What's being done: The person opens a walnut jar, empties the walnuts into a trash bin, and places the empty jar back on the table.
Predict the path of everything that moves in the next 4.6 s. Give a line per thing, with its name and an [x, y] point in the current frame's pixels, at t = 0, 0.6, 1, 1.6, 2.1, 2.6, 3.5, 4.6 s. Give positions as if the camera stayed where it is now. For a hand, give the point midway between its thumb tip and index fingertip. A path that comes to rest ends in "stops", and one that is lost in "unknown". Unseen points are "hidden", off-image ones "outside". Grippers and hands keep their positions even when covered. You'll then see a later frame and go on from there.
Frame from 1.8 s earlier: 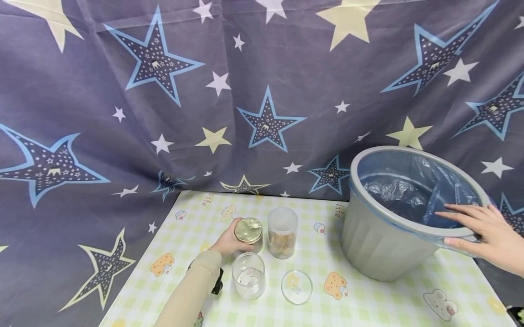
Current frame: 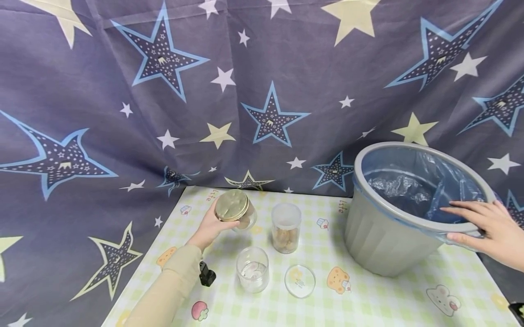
clear plastic jar: [239, 213] [247, 217] [252, 221] [261, 228] [274, 239] [283, 244] [292, 250] [292, 252]
gold metal jar lid: [232, 205] [241, 209] [251, 212] [264, 220] [281, 233] [295, 242] [307, 248] [307, 251]
left hand: [227, 206] [235, 211] [245, 215] [257, 222] [272, 234] [284, 240] [296, 248] [293, 249]
right hand: [434, 220] [435, 213] [440, 214] [397, 225] [337, 239] [306, 238] [293, 244] [294, 248]

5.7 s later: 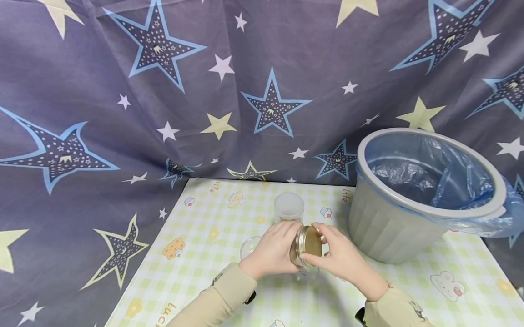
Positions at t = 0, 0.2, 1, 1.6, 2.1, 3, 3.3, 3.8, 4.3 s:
clear plastic jar: [295, 245] [295, 245] [292, 253] [294, 248] [292, 248] [295, 251] [295, 252] [295, 255] [294, 257]
gold metal jar lid: [309, 244] [309, 245] [309, 254] [309, 247] [308, 248] [311, 250] [311, 251] [312, 255] [312, 257]
left hand: [296, 244] [296, 244] [296, 250] [296, 246] [295, 245] [297, 249] [297, 250] [300, 253] [299, 255]
right hand: [299, 238] [298, 239] [298, 256] [297, 238] [296, 243] [299, 241] [298, 245] [301, 254] [300, 248]

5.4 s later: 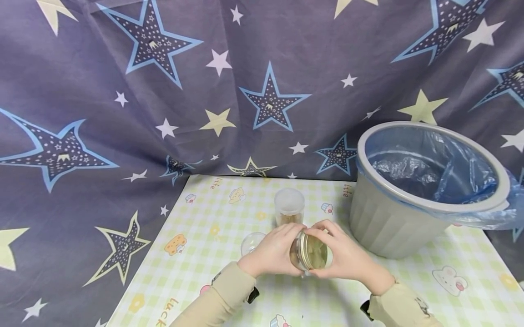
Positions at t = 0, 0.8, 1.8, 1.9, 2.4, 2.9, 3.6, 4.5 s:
clear plastic jar: [296, 251] [296, 249] [293, 240] [290, 239] [279, 234] [269, 233] [264, 230] [265, 230]
gold metal jar lid: [314, 251] [315, 249] [327, 242] [328, 242] [335, 251] [337, 256] [334, 261] [335, 267]
walnuts: hidden hidden [298, 244] [294, 242] [282, 238] [272, 235] [266, 233] [267, 232]
left hand: [300, 249] [298, 249] [288, 238] [284, 237] [273, 233] [265, 233] [259, 229] [260, 228]
right hand: [301, 250] [302, 254] [316, 240] [318, 241] [322, 249] [324, 255] [322, 260] [324, 266]

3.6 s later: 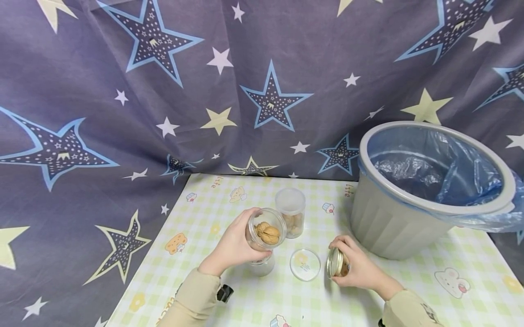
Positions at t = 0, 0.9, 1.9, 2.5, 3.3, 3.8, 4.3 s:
gold metal jar lid: [336, 263] [336, 268] [339, 272] stops
right hand: [323, 261] [325, 267] [329, 270] [331, 271] [338, 256] [344, 246] [380, 239]

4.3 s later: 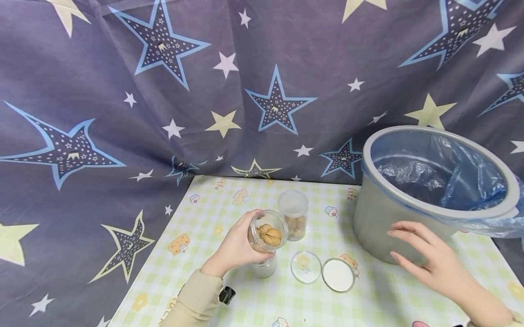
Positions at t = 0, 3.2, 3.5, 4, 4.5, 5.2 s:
clear plastic jar: hidden [275, 206] [289, 193] [315, 177] [338, 164] [368, 158]
walnuts: hidden [279, 210] [293, 197] [317, 184] [338, 171] [365, 165]

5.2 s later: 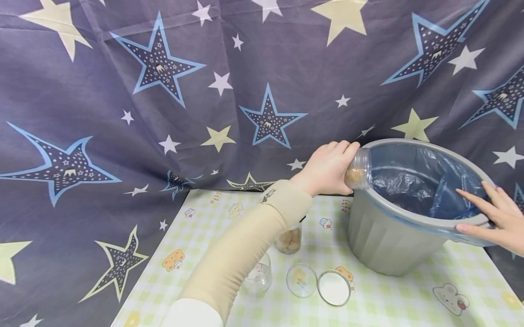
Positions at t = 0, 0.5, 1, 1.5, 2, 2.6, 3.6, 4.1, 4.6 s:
clear plastic jar: [356, 169] [365, 167] [367, 168] [374, 170] [374, 170] [363, 168] [318, 171] [308, 185] [287, 196]
walnuts: [354, 175] [367, 179] [381, 184] hidden hidden hidden hidden hidden hidden
left hand: [346, 167] [354, 160] [360, 152] [367, 153] [367, 154] [353, 160] [308, 171] [301, 185] [279, 196]

